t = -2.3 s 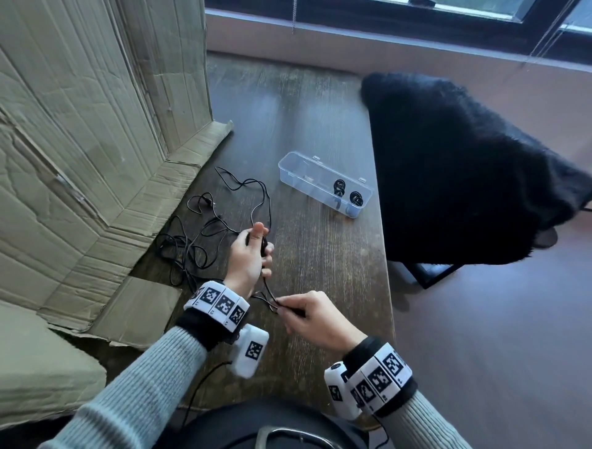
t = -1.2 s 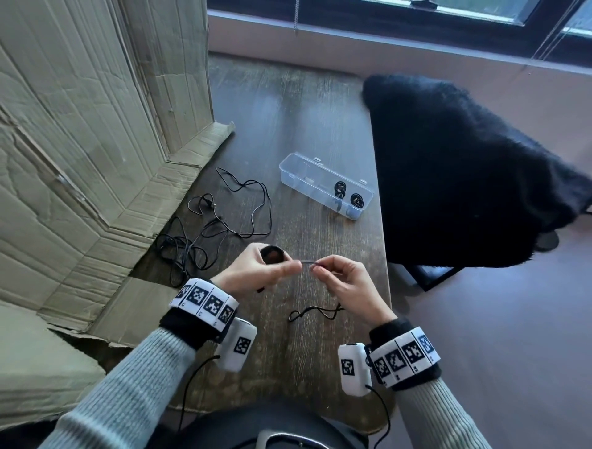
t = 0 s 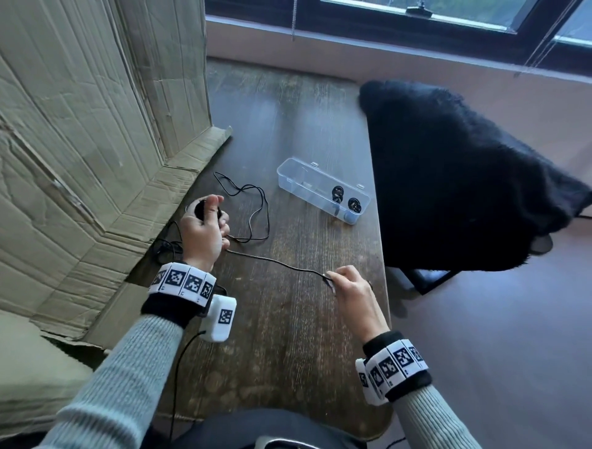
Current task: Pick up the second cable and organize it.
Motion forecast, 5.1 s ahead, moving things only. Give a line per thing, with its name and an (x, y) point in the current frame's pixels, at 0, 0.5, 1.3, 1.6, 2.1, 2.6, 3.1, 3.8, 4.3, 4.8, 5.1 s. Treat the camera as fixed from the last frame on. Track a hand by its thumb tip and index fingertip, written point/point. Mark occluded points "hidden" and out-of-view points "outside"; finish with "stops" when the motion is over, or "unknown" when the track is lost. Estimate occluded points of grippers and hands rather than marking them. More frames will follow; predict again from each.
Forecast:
black cable: (213, 220) (288, 287) (232, 239) (246, 233) (280, 257) (252, 236) (251, 234) (282, 271) (282, 270) (271, 252) (254, 246)
left hand: (214, 194)/(224, 202) (306, 297)/(303, 296) (241, 237)/(238, 243) (256, 229)/(253, 237) (297, 267)/(287, 272) (252, 210)/(265, 230) (228, 204)/(258, 226) (288, 234)/(289, 267) (304, 266)/(298, 280) (263, 223)/(276, 236) (242, 217)/(252, 228)
right hand: (333, 288)/(327, 279) (313, 291)/(308, 278) (358, 267)/(358, 263) (359, 272)/(358, 266) (305, 263)/(294, 246) (314, 269)/(312, 246) (280, 290)/(274, 275) (286, 292)/(287, 292) (314, 263)/(313, 260) (298, 286)/(284, 261) (285, 286)/(281, 289)

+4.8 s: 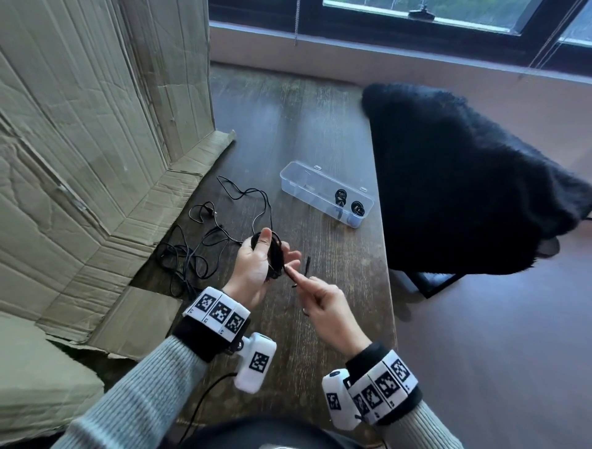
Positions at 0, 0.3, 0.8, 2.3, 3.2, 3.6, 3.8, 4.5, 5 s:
black cable: (274, 256) (257, 251) (296, 283) (291, 287) (302, 296) (304, 288) (307, 289) (300, 296) (295, 241)
left hand: (266, 227)/(279, 240) (245, 222)/(255, 232) (299, 250)/(307, 269) (314, 307)/(307, 297) (315, 305)/(317, 292) (320, 296)/(314, 298) (313, 288)/(307, 304) (298, 300)/(287, 310) (288, 245)/(282, 253)
right hand: (301, 290)/(287, 265) (288, 291)/(284, 293) (299, 302)/(284, 300) (301, 281)/(292, 277) (307, 275)/(304, 291) (316, 276)/(305, 276) (321, 271)/(313, 272) (307, 270)/(303, 272) (298, 269)/(289, 260)

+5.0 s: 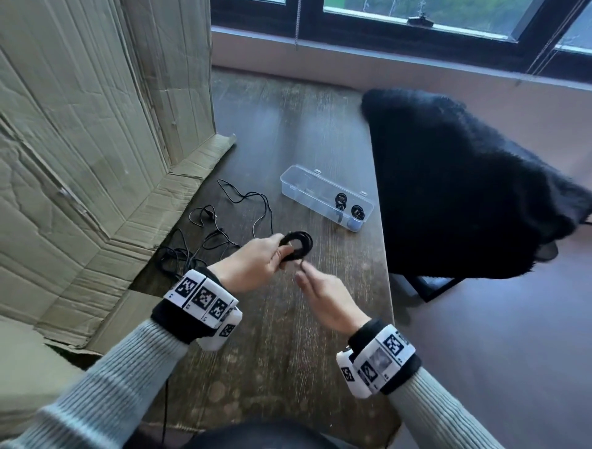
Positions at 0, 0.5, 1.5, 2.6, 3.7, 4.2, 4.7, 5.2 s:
black cable: (296, 245) (307, 286) (302, 269) (307, 249) (299, 249) (301, 247) (294, 261) (332, 194)
left hand: (290, 249)/(283, 257) (298, 280)/(300, 277) (279, 279)/(291, 266) (298, 261)/(313, 232) (297, 260)/(302, 237) (300, 262)/(303, 235) (297, 282)/(296, 251) (232, 314)/(240, 295)
right hand: (299, 274)/(290, 264) (304, 266)/(299, 268) (309, 297)/(303, 296) (302, 265)/(307, 254) (314, 269)/(313, 261) (307, 256)/(325, 239) (298, 253)/(298, 250) (334, 183)/(338, 186)

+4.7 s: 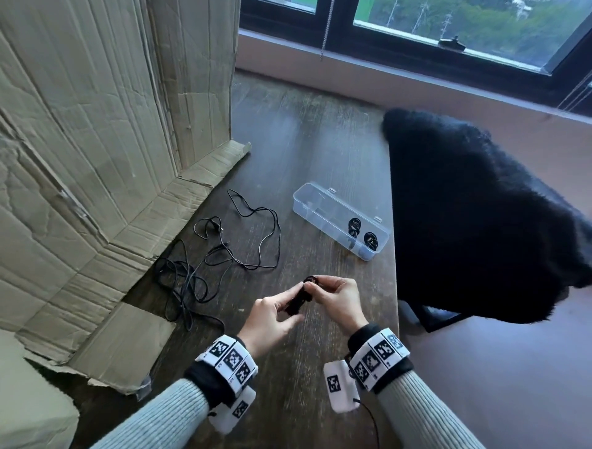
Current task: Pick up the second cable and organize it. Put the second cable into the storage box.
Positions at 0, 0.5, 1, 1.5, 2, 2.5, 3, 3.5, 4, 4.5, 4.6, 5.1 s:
black cable: (302, 295) (347, 221) (339, 218) (336, 222) (336, 222) (342, 226) stops
black cable: (240, 233) (240, 233) (240, 233) (240, 233) (240, 233) (240, 233) (264, 261) (309, 283) (338, 292) (330, 328) (330, 331) (304, 315)
left hand: (302, 318)/(304, 283) (228, 341)/(238, 321) (225, 347)/(231, 329) (223, 347)/(230, 330) (222, 346)/(230, 329) (222, 340)/(228, 330) (218, 330)/(224, 318) (278, 289)/(276, 289) (237, 273)/(234, 276) (261, 264)/(256, 285) (259, 258)/(261, 275) (250, 244)/(251, 264)
right hand: (306, 285)/(307, 282) (350, 209)/(354, 212) (335, 204)/(345, 203) (340, 215)/(346, 215) (339, 224)/(345, 222) (259, 265)/(250, 251) (290, 269)/(285, 265) (345, 264)/(337, 256) (435, 286)/(428, 286) (384, 335)/(382, 335) (371, 344)/(370, 344) (373, 324)/(366, 308)

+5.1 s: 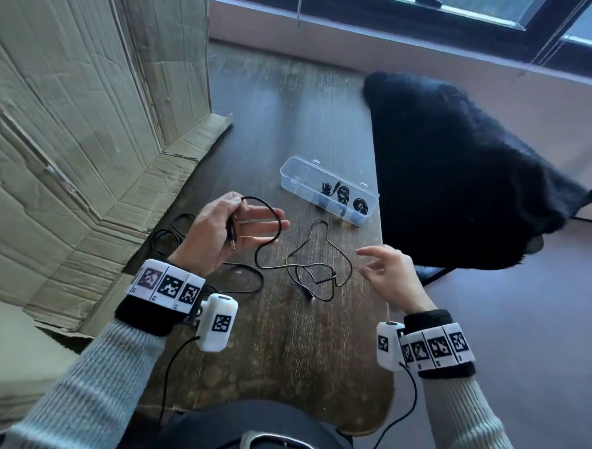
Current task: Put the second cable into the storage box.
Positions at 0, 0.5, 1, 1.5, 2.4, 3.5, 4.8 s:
black cable: (296, 257) (295, 256) (286, 253) (287, 272) (293, 258) (307, 271) (296, 286)
left hand: (241, 197)/(243, 212) (245, 186)/(257, 208) (262, 204)/(260, 210) (282, 234)/(280, 243) (266, 210)/(269, 221) (295, 235)/(292, 257) (282, 236)/(296, 287)
right hand: (360, 269)/(353, 254) (285, 287)/(288, 299) (284, 259)/(284, 267) (298, 230)/(296, 230) (304, 245)/(298, 250) (324, 239)/(331, 243) (296, 269)/(293, 271)

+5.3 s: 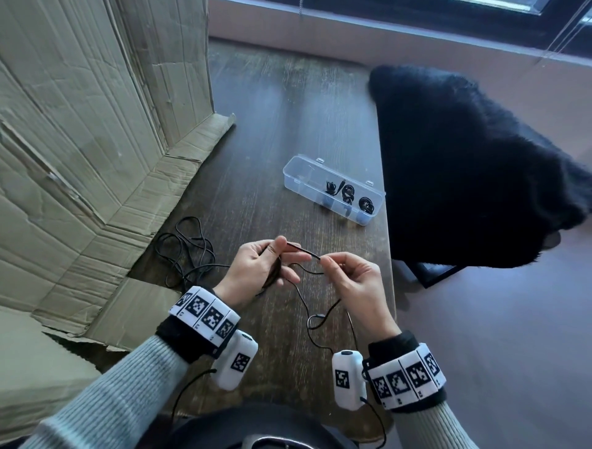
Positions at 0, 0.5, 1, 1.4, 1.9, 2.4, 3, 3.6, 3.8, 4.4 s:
black cable: (294, 276) (265, 279) (289, 299) (275, 269) (252, 255) (284, 283) (256, 233) (237, 205) (260, 222) (259, 227)
left hand: (284, 236)/(298, 250) (241, 216)/(254, 227) (308, 298)/(297, 300) (272, 234)/(287, 248) (224, 207)/(240, 214) (287, 247)/(292, 290) (254, 213)/(263, 228) (238, 194)/(245, 209) (275, 217)/(282, 202) (249, 196)/(270, 204)
right hand: (323, 260)/(320, 264) (268, 310)/(259, 310) (302, 272)/(308, 277) (311, 265)/(304, 267) (277, 292)/(273, 316) (300, 270)/(294, 282) (334, 291)/(324, 293) (338, 271)/(346, 236) (313, 241)/(309, 212) (291, 251)/(283, 258)

